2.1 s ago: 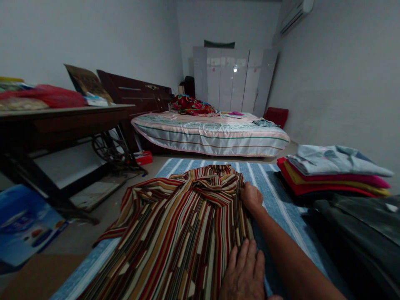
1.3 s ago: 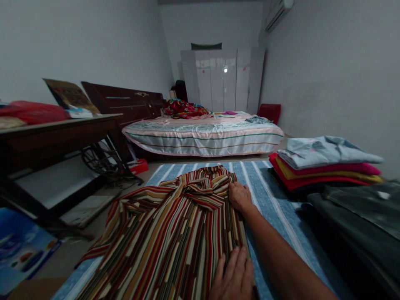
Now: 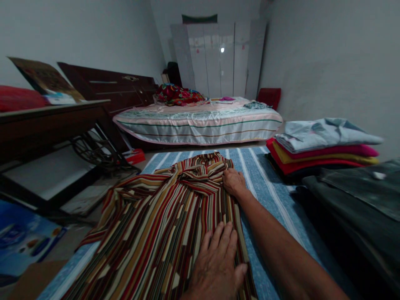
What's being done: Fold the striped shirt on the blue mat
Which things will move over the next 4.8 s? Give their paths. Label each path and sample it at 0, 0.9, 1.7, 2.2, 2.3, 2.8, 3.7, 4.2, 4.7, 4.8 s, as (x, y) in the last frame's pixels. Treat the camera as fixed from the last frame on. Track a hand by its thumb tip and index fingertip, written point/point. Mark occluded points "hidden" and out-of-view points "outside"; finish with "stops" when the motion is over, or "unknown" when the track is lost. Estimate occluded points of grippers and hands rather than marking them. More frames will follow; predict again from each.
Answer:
striped shirt: (172, 225) (173, 230) (165, 241) (164, 241) (164, 241) (163, 242) (166, 243) (167, 242) (166, 244) (165, 245)
left hand: (240, 269)/(238, 234) (244, 265)/(238, 233) (241, 264)/(232, 228) (242, 263)/(231, 225) (241, 263)/(230, 225) (241, 263)/(230, 225) (242, 265)/(231, 226) (249, 265)/(238, 230) (248, 264)/(242, 228) (247, 264)/(242, 226)
right hand: (224, 176)/(224, 177) (233, 186)/(235, 189) (233, 222)/(235, 223) (227, 224)/(230, 220) (226, 224)/(230, 220) (225, 227)/(227, 219) (232, 227)/(233, 214) (239, 222)/(241, 213) (236, 217)/(233, 216) (232, 224)/(226, 221)

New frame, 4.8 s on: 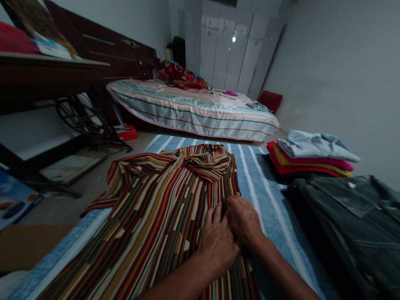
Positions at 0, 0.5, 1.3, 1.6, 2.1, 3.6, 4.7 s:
striped shirt: (170, 218) (172, 214) (183, 194) (186, 192) (186, 193) (176, 208) (176, 212)
left hand: (244, 238)/(242, 210) (241, 245)/(234, 216) (200, 160)/(195, 157) (197, 150)/(197, 152) (176, 156)/(174, 158) (166, 184)/(163, 183) (129, 157)/(132, 162)
right hand: (233, 207)/(227, 205) (234, 207)/(226, 198) (223, 169)/(222, 163) (223, 166)/(222, 163) (221, 162)/(223, 157) (218, 166)/(224, 160) (217, 167)/(223, 162)

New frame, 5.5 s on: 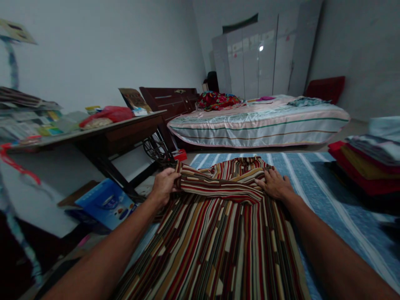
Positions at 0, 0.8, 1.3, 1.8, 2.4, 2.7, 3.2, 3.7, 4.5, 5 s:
striped shirt: (216, 227) (212, 228) (214, 229) (213, 228) (213, 228) (214, 228) (214, 229) (215, 232) (219, 237) (220, 238)
left hand: (181, 176)/(179, 176) (174, 180)/(171, 173) (221, 225)/(223, 228) (244, 204)/(244, 204) (257, 219)/(256, 219) (260, 228)/(260, 229) (234, 219)/(237, 216) (232, 229)/(232, 233) (172, 223)/(168, 223) (183, 217)/(177, 217)

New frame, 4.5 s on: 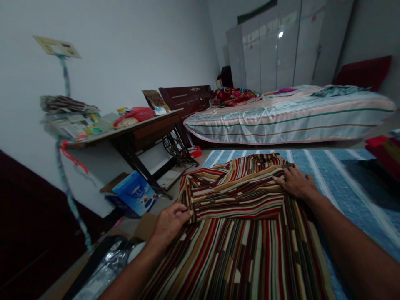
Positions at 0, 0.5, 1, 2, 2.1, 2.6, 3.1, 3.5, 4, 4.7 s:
striped shirt: (234, 228) (235, 230) (233, 230) (231, 225) (232, 224) (230, 223) (229, 224) (224, 228) stops
left hand: (191, 211)/(188, 211) (201, 207)/(196, 206) (192, 219)/(186, 228) unknown
right hand: (275, 177)/(282, 172) (275, 177)/(282, 172) (275, 177)/(281, 172) (274, 175)/(282, 171) (275, 175)/(282, 171) (274, 175)/(282, 171) (273, 176)/(282, 169) (256, 193)/(260, 192) (262, 213)/(262, 218) (257, 195)/(257, 194)

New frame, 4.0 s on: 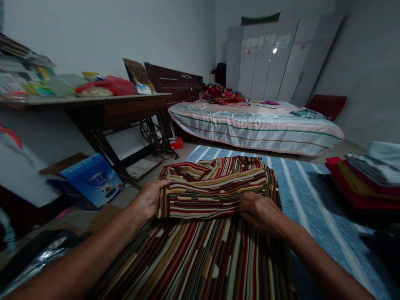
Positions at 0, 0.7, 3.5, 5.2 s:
striped shirt: (205, 228) (205, 226) (203, 220) (202, 219)
left hand: (175, 186)/(180, 183) (180, 184)/(180, 177) (234, 250)/(241, 256) (257, 251)/(253, 218)
right hand: (244, 213)/(243, 217) (240, 196)/(240, 195) (238, 212)/(230, 188) unknown

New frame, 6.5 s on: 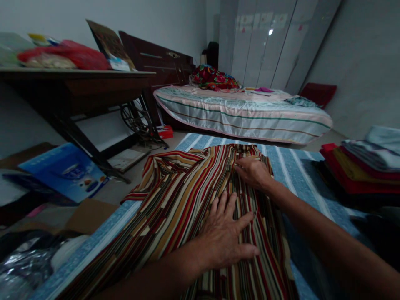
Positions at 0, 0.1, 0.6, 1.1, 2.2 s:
striped shirt: (194, 217) (193, 217) (187, 228) (183, 235) (186, 233)
left hand: (260, 256)/(254, 215) (259, 255)/(254, 214) outside/(264, 252) outside/(260, 295) (256, 287)/(253, 239)
right hand: (237, 166)/(239, 167) (235, 175)/(237, 174) (235, 185)/(236, 183) (232, 188)/(234, 177) (225, 193)/(232, 176)

